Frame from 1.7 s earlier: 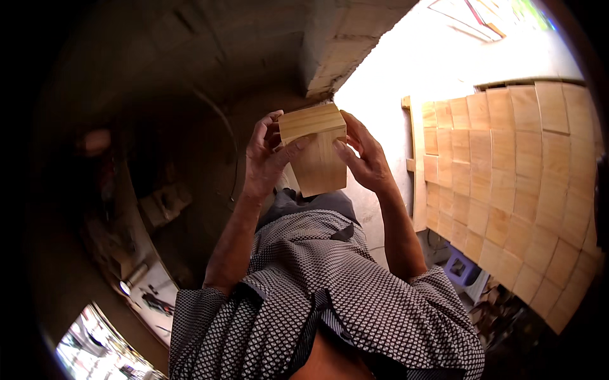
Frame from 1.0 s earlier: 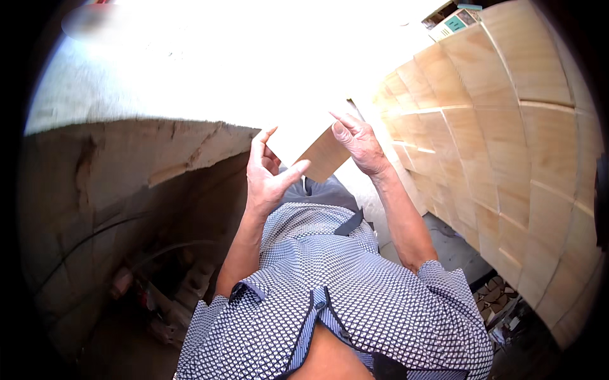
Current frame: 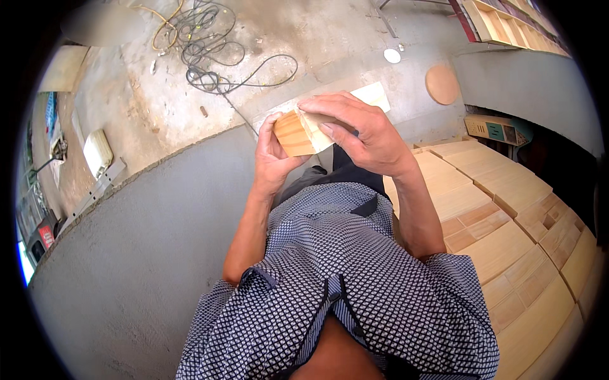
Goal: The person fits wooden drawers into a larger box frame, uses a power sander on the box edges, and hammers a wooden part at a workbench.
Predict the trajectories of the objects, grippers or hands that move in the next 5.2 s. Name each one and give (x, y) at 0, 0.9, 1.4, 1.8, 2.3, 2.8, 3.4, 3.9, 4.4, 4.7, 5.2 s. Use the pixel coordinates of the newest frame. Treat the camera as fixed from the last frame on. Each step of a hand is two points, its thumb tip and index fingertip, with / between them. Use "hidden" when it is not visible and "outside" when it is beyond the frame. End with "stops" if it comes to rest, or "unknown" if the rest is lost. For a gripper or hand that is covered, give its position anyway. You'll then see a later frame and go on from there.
small wooden drawer: (319, 125) outside hidden hidden hidden hidden hidden hidden hidden hidden hidden
left hand: (310, 157)/(283, 112) (226, 15)/(212, 7) unknown
right hand: (327, 126)/(309, 106) outside unknown

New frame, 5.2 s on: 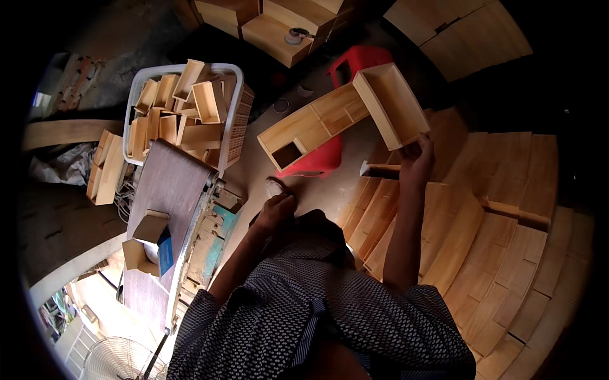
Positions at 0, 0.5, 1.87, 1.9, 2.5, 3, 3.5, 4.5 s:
small wooden drawer: (391, 104) (379, 50) (268, 109) (266, 108) (270, 108) (286, 102) (297, 92) (284, 81)
large wooden box frame with drawer slots: (314, 126) (317, 129) (312, 129) (313, 129) (309, 129) (320, 121) (322, 116) (328, 117)
left hand: (290, 198)/(292, 196) (324, 166)/(320, 163) (332, 136)/(328, 127) (333, 136)/(328, 128) (333, 135)/(329, 132) (345, 127)/(336, 122) (351, 132)/(341, 139) (331, 138)/(321, 148)
right hand: (424, 137)/(417, 130) (411, 61)/(403, 61) (278, 88)/(276, 100) (278, 89)/(276, 101) (280, 88)/(277, 103) (296, 81)/(292, 96) (305, 75)/(307, 87) (294, 54)/(288, 68)

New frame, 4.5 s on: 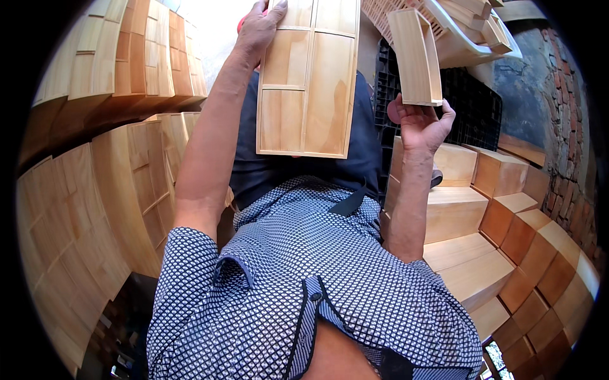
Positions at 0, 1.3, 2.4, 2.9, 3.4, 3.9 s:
small wooden drawer: (416, 57) (410, 85) (338, 77) (353, 74) (495, 51) (498, 36)
large wooden box frame with drawer slots: (309, 62) (310, 48) (310, 27) (310, 27) (308, 44) (302, 44)
left hand: (287, 3)/outside (310, 132)/(260, 76) (252, 69)/(256, 47) (286, 100)/(279, 74) (281, 90)/(257, 65) (273, 91)/(252, 69)
right hand: (446, 103)/(424, 89) (441, 127)/(426, 108) (410, 107)/(405, 72) (410, 98)/(400, 77) (505, 86)/(499, 77) (492, 39)/(497, 62)

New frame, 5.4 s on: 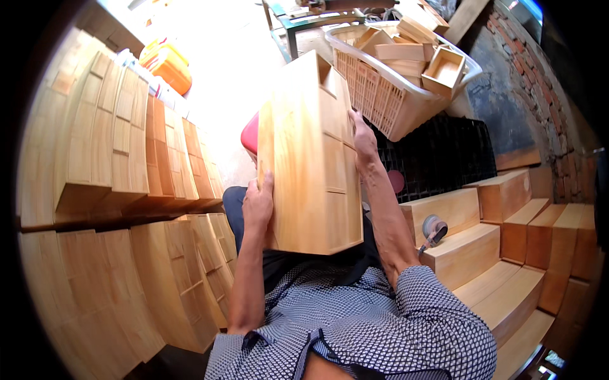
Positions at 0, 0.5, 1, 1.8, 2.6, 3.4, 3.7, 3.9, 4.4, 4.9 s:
large wooden box frame with drawer slots: (306, 154) (288, 179) (280, 168) (305, 165) (287, 179) (287, 173) (282, 172) (287, 147) (290, 113) (282, 101)
small wooden drawer: (330, 114) (330, 114) (339, 146) (334, 137) (326, 142) (385, 134) (373, 137) (364, 97) (342, 56) (276, 128)
left hand: (264, 176)/(267, 183) (254, 189)/(238, 193) (248, 173)/(233, 169) (261, 168)/(258, 168) (250, 189)/(238, 178) (242, 184)/(240, 173) (238, 182)/(246, 174) (252, 166)/(260, 161) (261, 117)/(273, 115) (235, 126)/(234, 114)
right hand: (348, 113)/(341, 111) (344, 135)/(318, 134) (350, 145)/(324, 133) (367, 138)/(352, 131) (350, 143)/(351, 138) (370, 167)/(367, 155) (352, 158)/(337, 146) (347, 127)/(330, 118) (342, 85)/(328, 83) (323, 114)/(320, 94)

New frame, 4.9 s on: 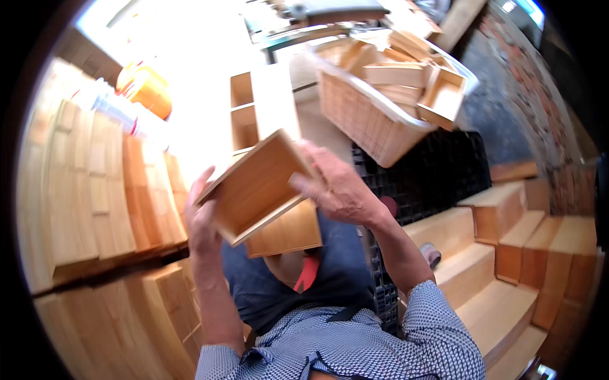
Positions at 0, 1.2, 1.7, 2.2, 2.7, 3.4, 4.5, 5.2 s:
small wooden drawer: (442, 97) (351, 33) (257, 62) (259, 77) (257, 88) (249, 90) (249, 90) (242, 89)
small wooden drawer: (259, 188) (270, 220) (274, 225) stops
left hand: (214, 193)/(213, 171) (233, 231)/(239, 204) (249, 232)/(251, 203) (253, 228)/(254, 203) (254, 229)/(253, 204) (253, 229)/(252, 205) (250, 230)/(252, 205) (242, 235)/(247, 206)
right hand: (309, 177)/(305, 149) (408, 26)/(402, 26) (227, 36)/(250, 23) (223, 67)/(253, 56) (229, 87)/(251, 69) (240, 106)/(246, 70) (255, 96)/(258, 76) (264, 103)/(278, 83)

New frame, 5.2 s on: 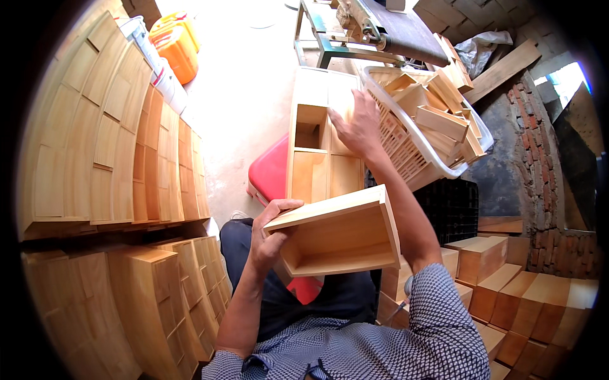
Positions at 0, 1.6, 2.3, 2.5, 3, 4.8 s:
large wooden box frame with drawer slots: (324, 150) (324, 150) (297, 159) (307, 157) (322, 184) (318, 193)
small wooden drawer: (335, 234) (427, 265) (431, 269) stops
left hand: (288, 235)/(299, 206) (254, 221)/(246, 205) (269, 200)/(280, 206) (275, 192)/(290, 199) (306, 233)/(278, 229) (324, 288)/(294, 225)
right hand: (336, 108)/(352, 94) (427, 270)/(427, 270) (353, 165)/(377, 146) (308, 145)/(336, 127) (380, 184)/(370, 169) (378, 200)/(356, 179)

